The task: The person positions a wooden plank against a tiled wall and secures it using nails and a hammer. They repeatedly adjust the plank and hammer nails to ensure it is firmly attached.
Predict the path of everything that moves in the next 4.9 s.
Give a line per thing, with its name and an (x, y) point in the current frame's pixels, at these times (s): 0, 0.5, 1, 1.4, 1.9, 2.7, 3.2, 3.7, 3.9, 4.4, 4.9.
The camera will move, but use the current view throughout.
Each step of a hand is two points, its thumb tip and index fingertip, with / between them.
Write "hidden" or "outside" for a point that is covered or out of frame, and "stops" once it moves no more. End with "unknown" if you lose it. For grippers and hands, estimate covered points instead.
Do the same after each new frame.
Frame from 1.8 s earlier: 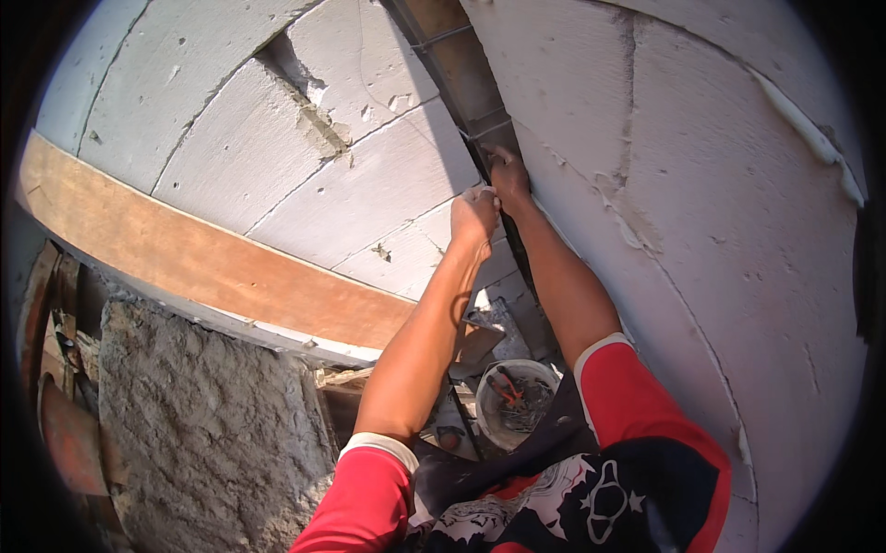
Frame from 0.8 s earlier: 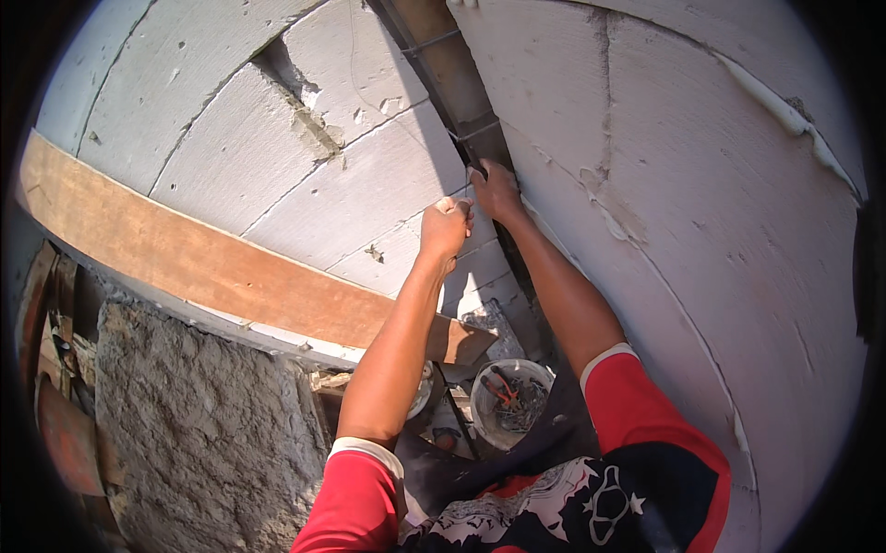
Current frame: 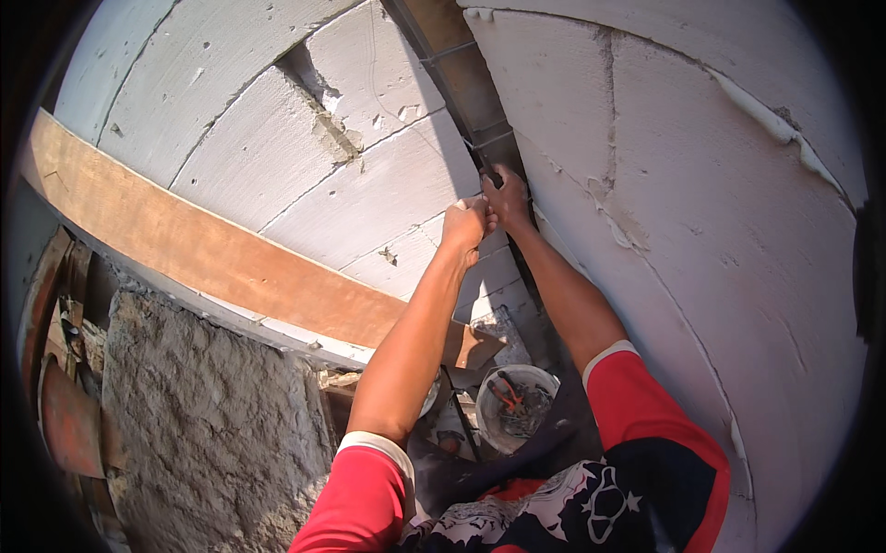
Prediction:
thin tie wire: (483, 195) (481, 188) (485, 173) (483, 177) (489, 179) (496, 205) (506, 178) (484, 178) (493, 187) (496, 210) (486, 227)
left hand: (487, 200)/(491, 199) (482, 195)/(484, 196) (476, 189)/(477, 166) (474, 193)/(477, 175) (480, 187)/(481, 180) (495, 206)/(490, 208) (502, 188)/(499, 185) (470, 195)/(480, 190) (475, 187)/(484, 178) (477, 228)/(488, 216) (482, 257)/(495, 255)
right hand: (484, 175)/(490, 164) (482, 178)/(492, 166) (486, 183)/(478, 174) (485, 182)/(479, 171) (509, 236)/(516, 223) (513, 178)/(508, 173) (514, 175)/(513, 159) (505, 162)/(508, 151) (512, 186)/(506, 184) (504, 179)/(496, 179) (494, 187)/(488, 195)

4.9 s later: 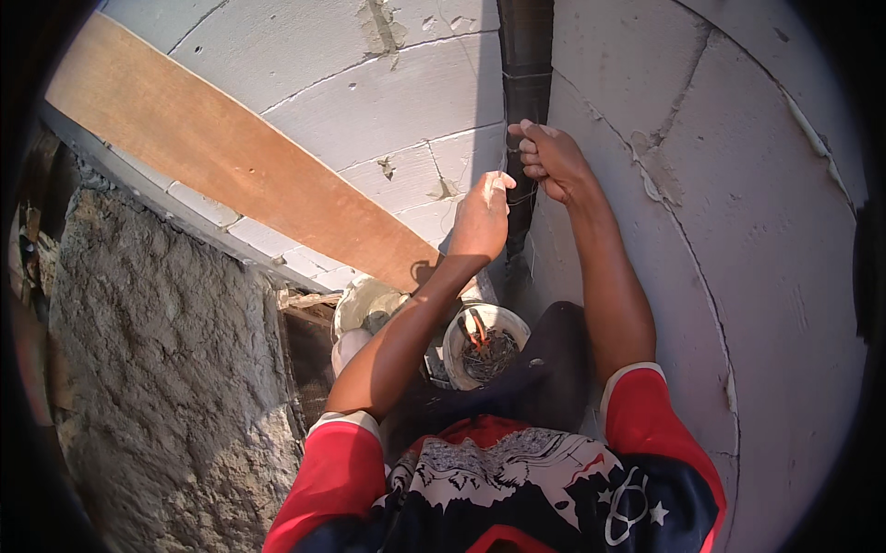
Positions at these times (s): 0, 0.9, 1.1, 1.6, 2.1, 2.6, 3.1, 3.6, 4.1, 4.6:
long wooden plank: (249, 166) (242, 162) (263, 158) (291, 113) (355, 84) (294, 110) (307, 104) (310, 99) (328, 90) (334, 90)
thin tie wire: (507, 155) (528, 167) (551, 160) (549, 156) (561, 170) (562, 190) (568, 197) (574, 204) (575, 213) (567, 206)
left hand: (501, 182)/(511, 185) (228, 180)/(243, 173) (225, 175)/(252, 160) (280, 149)/(293, 139) (326, 130)/(353, 111) (292, 165)/(327, 145) (299, 160)/(331, 131) (304, 158)/(336, 131) (316, 150)/(345, 122) (318, 149)/(347, 120)
right hand: (523, 119)/(512, 126) (523, 173)/(518, 181) (546, 182)/(561, 166) (557, 185)/(564, 165) (570, 180)/(569, 182) (569, 195)/(557, 205) (575, 211)/(564, 223) (585, 220)/(579, 228) (572, 225)/(572, 221) (549, 212)/(577, 209)

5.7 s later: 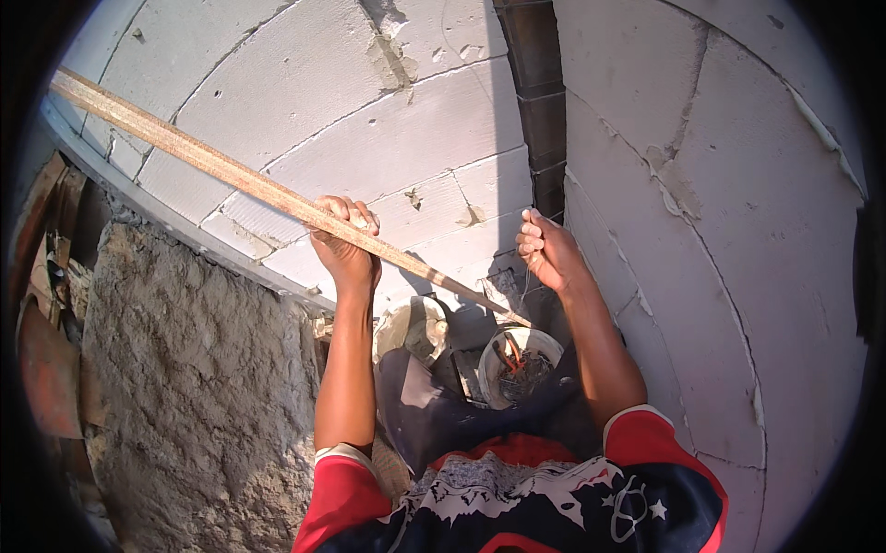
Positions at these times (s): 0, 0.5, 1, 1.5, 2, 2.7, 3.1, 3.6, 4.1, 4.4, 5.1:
long wooden plank: (284, 200) (306, 154) (308, 155) (297, 193) (318, 160) (294, 150) (278, 173) (288, 186) (298, 169) (303, 152) (309, 139)
thin tie wire: (529, 235) (522, 217) (549, 218) (475, 180) (459, 163) (461, 163) (451, 193) (430, 199) (432, 207) (437, 196) (444, 197)
left hand: (330, 219)/(344, 212) (336, 205)/(361, 194) (341, 204)/(366, 194) (344, 205)/(362, 201) (377, 176)/(374, 181) (353, 150)/(375, 157) (374, 162)/(397, 179) (386, 178)/(405, 192) (397, 183)/(411, 191) (408, 180)/(420, 186) (412, 174)/(421, 186)
right hand: (534, 212)/(525, 219) (521, 221)/(511, 207) (559, 216)/(550, 221) (492, 167)/(475, 171) (477, 151)/(476, 153) (463, 168)/(469, 152) (454, 216)/(451, 172) (443, 212)/(428, 195) (451, 221)/(431, 206) (454, 216)/(435, 201) (462, 205)/(456, 194)

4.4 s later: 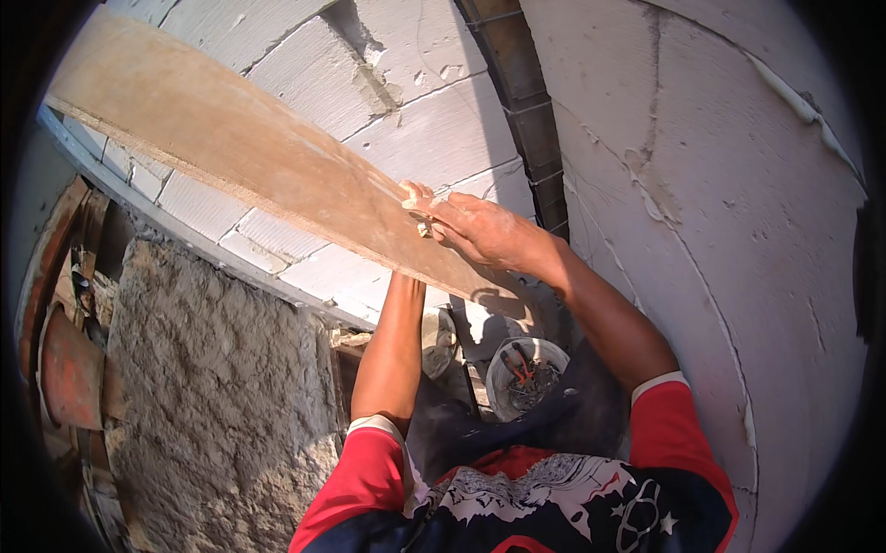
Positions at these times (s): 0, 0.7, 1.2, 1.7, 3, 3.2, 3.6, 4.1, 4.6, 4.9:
long wooden plank: (305, 177) (311, 164) (315, 162) (330, 150) (343, 139) (348, 136) (365, 124) (370, 123) stops
thin tie wire: (424, 214) (432, 214) (437, 214) (449, 210) (456, 207) (463, 201) (476, 193) (485, 190) stops
left hand: (403, 198)/(415, 204) (409, 192)/(418, 203) (423, 194)/(423, 205) (436, 188)/(437, 200) (449, 191)/(439, 204) (445, 186)/(445, 198) (432, 176)/(448, 190) (429, 178)/(449, 191) (438, 180)/(452, 188) (444, 183)/(452, 192)
right hand: (440, 233)/(423, 219) (449, 221)/(444, 211) (446, 222)/(439, 214) (465, 214)/(451, 207) (466, 217)/(460, 206) (469, 211)/(463, 201) (483, 193)/(478, 178) (491, 195)/(491, 179) (492, 197)/(484, 187) (487, 198)/(485, 187)

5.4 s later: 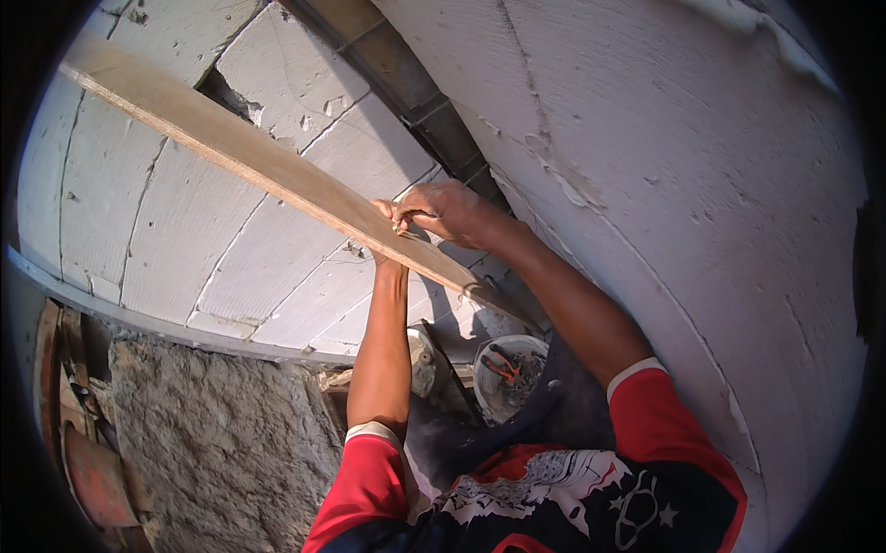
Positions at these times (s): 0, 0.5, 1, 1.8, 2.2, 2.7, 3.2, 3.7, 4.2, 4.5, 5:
long wooden plank: (291, 180) (293, 180) (291, 176) (343, 143) (361, 122) (362, 114) (373, 110) (369, 74) (417, 136) (414, 144) (418, 146)
thin tie wire: (403, 220) (400, 222) (396, 225) (407, 225) (419, 220) (430, 216) (435, 226) (495, 180) (513, 187) (513, 199) (519, 212)
left hand: (375, 207)/(385, 216) (379, 203)/(388, 211) (362, 203)/(380, 213) (358, 196)/(387, 202) (391, 195)/(401, 198) (397, 177)/(402, 177) (396, 161)/(393, 162) (398, 141)/(388, 145) (407, 138)/(378, 156) (400, 139)/(376, 156) (396, 143)/(372, 155)
right hand: (412, 221)/(402, 212) (410, 218)/(396, 210) (394, 223)/(391, 201) (414, 223)/(404, 244) (419, 207)/(410, 223) (431, 229)/(444, 238) (464, 180)/(458, 152) (502, 186)/(503, 186) (529, 198)/(515, 209) (528, 207)/(514, 219) (526, 223)/(517, 236)

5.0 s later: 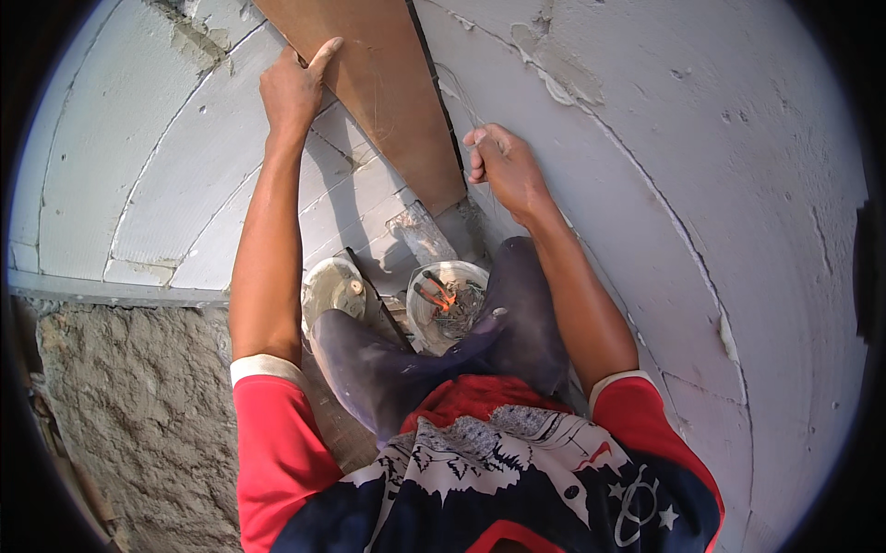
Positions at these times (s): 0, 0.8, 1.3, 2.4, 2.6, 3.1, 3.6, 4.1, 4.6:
long wooden plank: (363, 48) (366, 43) (337, 1) outside outside outside outside outside outside
thin tie wire: (471, 122) (450, 134) (463, 110) (387, 94) (401, 111) (396, 107) (420, 110) (450, 118) (434, 74)
left hand: (340, 42)/(309, 58) (350, 51)/(302, 63) (344, 53)/(363, 13) (376, 76)/(381, 12) (375, 82)/(385, 16) (374, 79)/(404, 4) (378, 77)/(403, 9) (368, 59)/(404, 36) (370, 61)/(411, 35)
right hand: (478, 133)/(465, 147) (455, 146)/(438, 144) (473, 130)/(459, 135) (389, 77)/(381, 97) (406, 96)/(396, 120) (396, 91)/(392, 111) (397, 104)/(397, 121) (441, 123)/(476, 116) (445, 66)/(426, 69)

